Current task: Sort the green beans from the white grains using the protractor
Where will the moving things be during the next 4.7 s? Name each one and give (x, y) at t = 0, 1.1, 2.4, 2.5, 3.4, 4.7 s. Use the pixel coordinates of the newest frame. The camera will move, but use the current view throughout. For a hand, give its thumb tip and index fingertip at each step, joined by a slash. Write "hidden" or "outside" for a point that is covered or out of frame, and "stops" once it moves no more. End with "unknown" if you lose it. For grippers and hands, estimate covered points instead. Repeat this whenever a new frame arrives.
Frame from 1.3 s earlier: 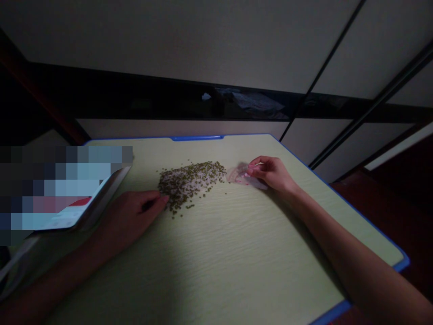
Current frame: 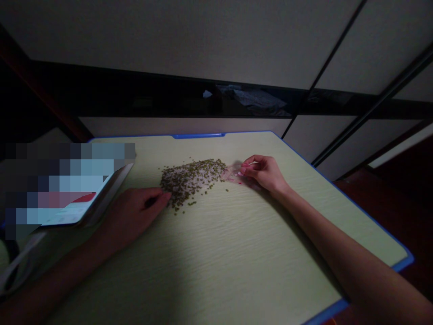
clear pink plastic protractor: (239, 174) (236, 186) (224, 193) (223, 193) (219, 192) (201, 200)
right hand: (240, 171)/(243, 169) (233, 181)/(241, 179) (228, 189)/(229, 186) (226, 190)/(228, 186) (219, 188)/(223, 185) (204, 195)/(201, 192)

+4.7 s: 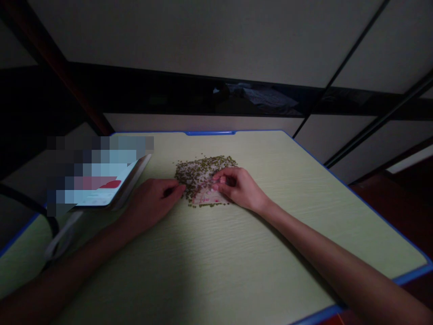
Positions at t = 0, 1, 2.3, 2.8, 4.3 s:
clear pink plastic protractor: (212, 193) (201, 197) (214, 200) (252, 189) (201, 322)
small bunch of green beans: (211, 205) (204, 210) (216, 251) (216, 251) outside
right hand: (215, 188)/(213, 186) (200, 191)/(200, 189) (214, 198)/(218, 192) (251, 188)/(260, 184) (203, 312)/(207, 297)

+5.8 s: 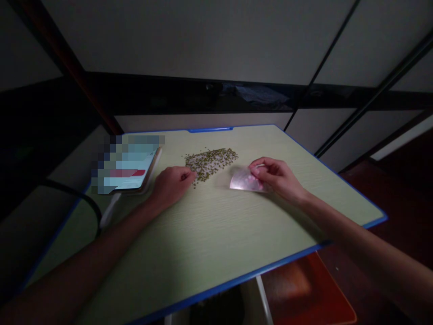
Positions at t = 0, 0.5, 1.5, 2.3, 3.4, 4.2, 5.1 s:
clear pink plastic protractor: (246, 180) (249, 148) (249, 151) stops
right hand: (250, 170)/(251, 171) (255, 139)/(255, 142) (249, 149)/(250, 146) (250, 153)/(250, 148) (249, 152)/(249, 148) stops

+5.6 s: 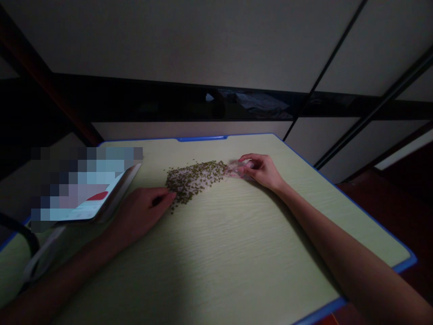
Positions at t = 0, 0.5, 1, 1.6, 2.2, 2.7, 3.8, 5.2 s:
clear pink plastic protractor: (239, 169) (238, 171) (236, 173) (234, 174) (232, 172) (230, 174) (226, 176) (221, 178)
right hand: (238, 170)/(238, 164) (238, 173)/(236, 166) (236, 174)/(235, 167) (233, 173)/(232, 168) (231, 173)/(230, 168) (231, 174)/(228, 168) (226, 177)/(224, 170) (221, 179)/(220, 172)

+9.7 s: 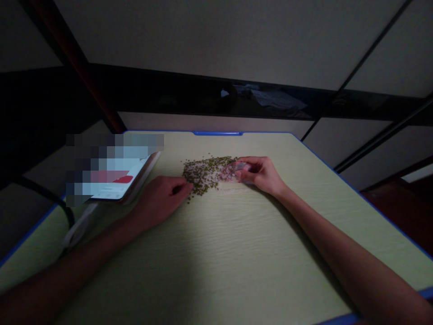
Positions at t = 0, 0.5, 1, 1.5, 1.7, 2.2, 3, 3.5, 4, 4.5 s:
clear pink plastic protractor: (234, 172) (233, 174) (232, 178) (231, 179) (230, 179) (228, 177) (226, 177) (224, 177) (220, 180) (219, 183)
right hand: (235, 173)/(232, 167) (235, 176)/(230, 169) (233, 179)/(228, 170) (233, 181)/(228, 173) (232, 181)/(227, 174) (231, 178)/(226, 170) (229, 179)/(223, 171) (225, 178)/(220, 171) (224, 182)/(218, 174) (223, 184)/(218, 176)

